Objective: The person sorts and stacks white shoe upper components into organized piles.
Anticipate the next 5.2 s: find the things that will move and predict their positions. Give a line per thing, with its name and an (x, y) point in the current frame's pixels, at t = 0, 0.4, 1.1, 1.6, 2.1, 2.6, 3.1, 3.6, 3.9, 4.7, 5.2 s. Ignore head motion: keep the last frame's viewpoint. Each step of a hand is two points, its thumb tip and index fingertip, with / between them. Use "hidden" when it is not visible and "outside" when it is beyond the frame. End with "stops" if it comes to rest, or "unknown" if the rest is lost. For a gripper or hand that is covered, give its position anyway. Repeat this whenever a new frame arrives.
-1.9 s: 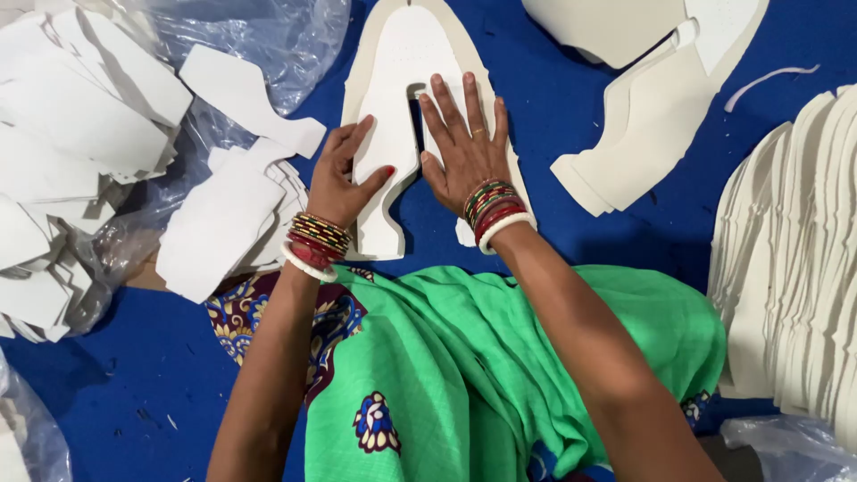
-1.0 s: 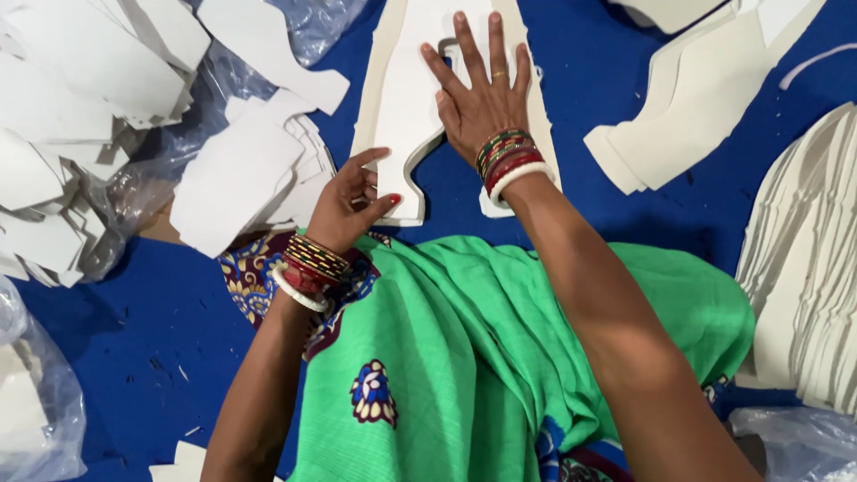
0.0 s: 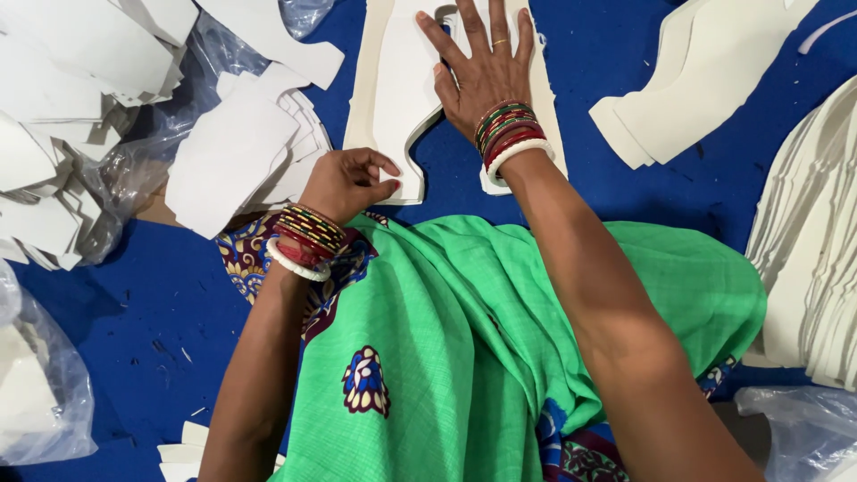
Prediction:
white shoe side panel: (400, 102) (397, 84) (397, 84) (397, 84) (397, 84) (397, 84) hidden hidden hidden hidden hidden
cream U-shaped shoe upper with white toe patch: (730, 40) (730, 40) (730, 40) (730, 40) outside outside (404, 55) (429, 49) (418, 41) (425, 42) (425, 42)
white shoe side panel: (265, 29) (265, 29) (265, 29) (265, 29) (265, 29) (265, 29) (265, 29) (265, 29) (265, 29) (237, 28) (181, 56)
left hand: (396, 186)/(394, 176) (399, 190)/(386, 187) (440, 137)/(414, 64) (428, 77)/(410, 12) (472, 110)/(444, 7) (429, 98)/outside (333, 125)/(384, 116) (397, 137)/(369, 92) (410, 125)/(336, 79) (317, 50)/(291, 43) (291, 60)/(268, 33)
right hand: (443, 67)/(421, 12) (444, 61)/(420, 12) (460, 59)/(427, 13) (453, 57)/(420, 15) (732, 40)/(854, 35) (815, 6)/outside (569, 55)/outside (531, 58)/(560, 10) (430, 35)/outside (409, 44)/outside (410, 4)/outside

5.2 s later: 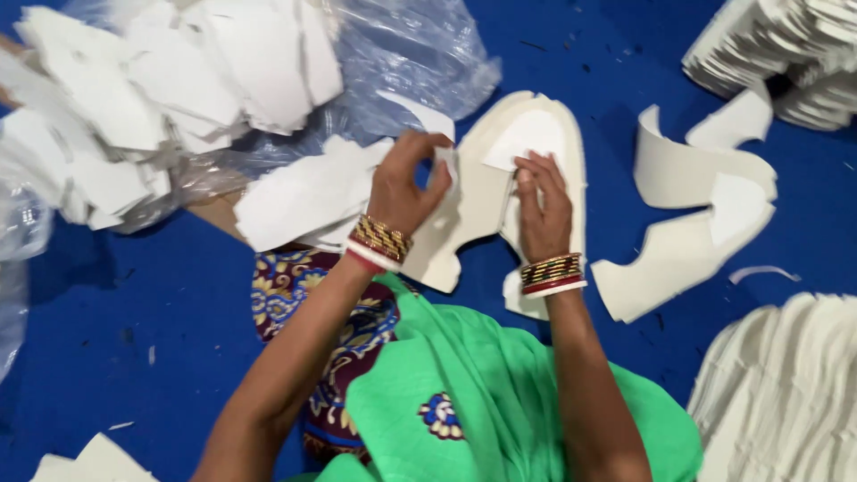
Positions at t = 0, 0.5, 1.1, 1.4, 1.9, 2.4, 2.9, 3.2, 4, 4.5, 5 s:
white shoe side panel: (428, 134) (398, 140) (411, 157) (422, 151) (533, 218) (560, 225) (541, 218) (533, 214) (523, 208) stops
left hand: (442, 163)/(445, 142) (393, 167)/(374, 124) (395, 179)/(377, 130) (400, 179)/(383, 131) (501, 266)/(522, 241) (509, 172)/(531, 149) (499, 173)/(528, 155) (499, 172)/(528, 156) (509, 185)/(525, 160) (508, 219)/(522, 153) (509, 215)/(522, 151)
right hand: (522, 175)/(515, 160) (492, 232)/(583, 173) (526, 176)/(588, 148) (517, 179)/(584, 152) (546, 219)/(523, 201) (560, 235)/(554, 224) (548, 228)/(556, 217) (547, 225)/(553, 215) (539, 221)/(550, 211) (524, 260)/(560, 207) (531, 273)/(534, 257)

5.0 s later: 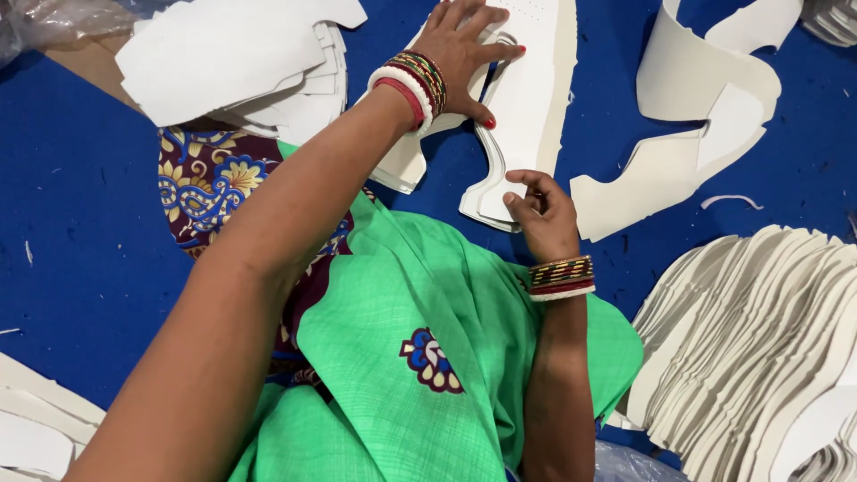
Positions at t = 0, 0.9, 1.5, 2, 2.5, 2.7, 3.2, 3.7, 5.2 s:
white shoe side panel: hidden hidden hidden hidden hidden hidden outside (280, 18) outside
left hand: (488, 125)/(518, 43) (486, 128)/(524, 50) (414, 33)/(429, 3) (291, 97)/(258, 9) outside outside outside (292, 60)/outside outside
right hand: (504, 197)/(510, 178) (497, 135)/(568, 88) (495, 103)/(534, 56) (491, 105)/(528, 63) (490, 115)/(527, 72) (492, 115)/(528, 70) (489, 118)/(528, 74) (488, 108)/(526, 63) (480, 102)/(520, 57)

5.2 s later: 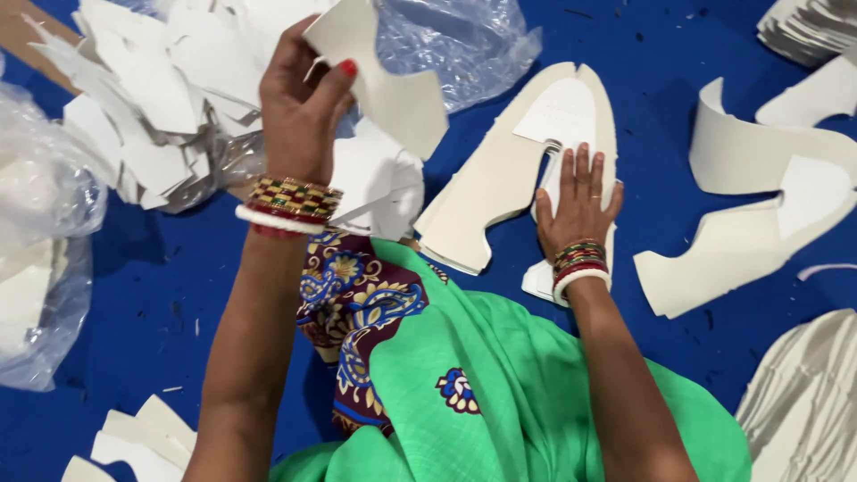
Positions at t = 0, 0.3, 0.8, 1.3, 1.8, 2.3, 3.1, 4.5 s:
white shoe side panel: (375, 74) (460, 55) (456, 100) stops
white shoe side panel: (355, 174) (355, 174) (355, 174) (374, 148) (346, 171) (532, 224) (498, 190) (549, 188)
left hand: (351, 68)/(334, 24) (451, 51)/(458, 47) (397, 151)/(397, 100) (374, 152)/(373, 143) (205, 144)/(283, 173) (500, 269)/(491, 185) (467, 191)/(467, 151) (477, 200)/(490, 171)
right hand: (540, 192)/(571, 150) (542, 192)/(573, 150) (539, 190)/(570, 147) (541, 191)/(571, 148) (533, 192)/(568, 149) (572, 217)/(556, 203) (552, 191)/(566, 152) (541, 192)/(560, 154)

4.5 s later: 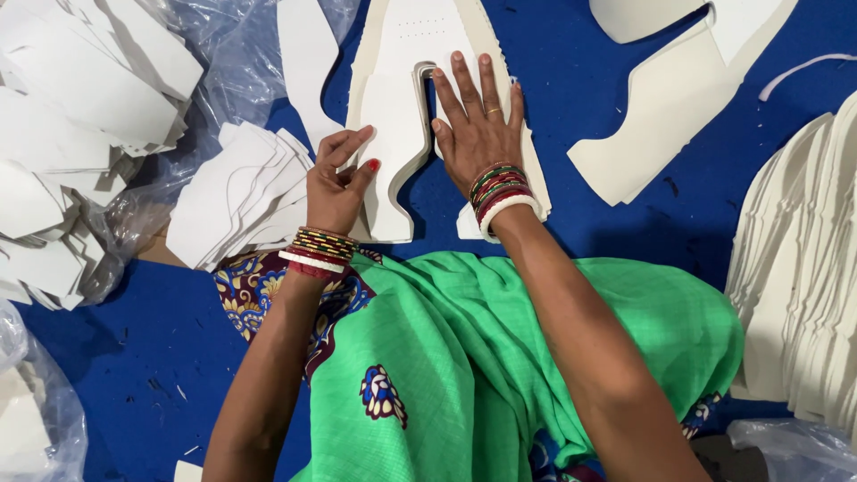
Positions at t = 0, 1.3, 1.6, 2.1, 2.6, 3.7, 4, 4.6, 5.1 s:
left hand: (377, 166)/(372, 130) (382, 167)/(376, 132) (382, 166)/(376, 131) (384, 165)/(378, 129) (380, 167)/(376, 130) (381, 162)/(377, 127) (381, 162)/(376, 128) (382, 178)/(353, 127) (366, 229)/(374, 209)
right hand: (438, 121)/(435, 69) (439, 123)/(437, 72) (438, 122)/(431, 79) (439, 135)/(436, 134) (443, 138)/(424, 94) (445, 90)/(448, 91) (472, 51)/(480, 72) (387, 131)/(376, 76) (396, 117)/(391, 75)

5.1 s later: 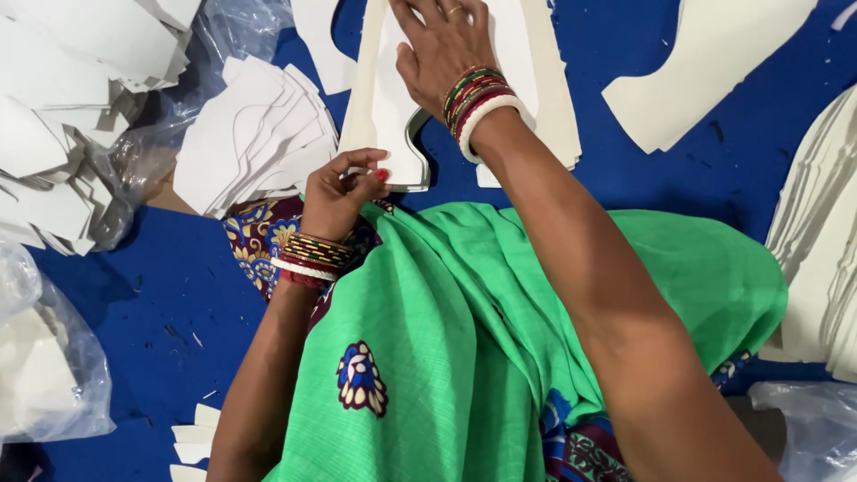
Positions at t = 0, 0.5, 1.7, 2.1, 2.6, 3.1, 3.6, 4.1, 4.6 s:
white shoe side panel: (319, 29) (319, 29) (319, 29) (319, 29) (319, 29) (319, 29) (319, 29) (299, 6) outside
white shoe side panel: (394, 94) (392, 92) (428, 98) (428, 98) hidden hidden hidden hidden hidden
cream U-shaped shoe upper with white toe patch: (730, 33) (730, 33) outside outside (339, 104) (375, 68) (299, 100) stops
left hand: (374, 178)/(382, 156) (384, 174)/(385, 157) (479, 86)/(441, 8) (467, 77)/outside (323, 111)/(390, 107) (395, 138)/(361, 85) (402, 131)/(344, 106) (349, 41)/(317, 41) (444, 153)/(422, 90)
right hand: (403, 44)/outside (399, 44)/outside outside outside (552, 69)/(582, 21) (517, 16)/outside (432, 77)/(415, 18) (427, 78)/(408, 17) (492, 29)/(490, 3)

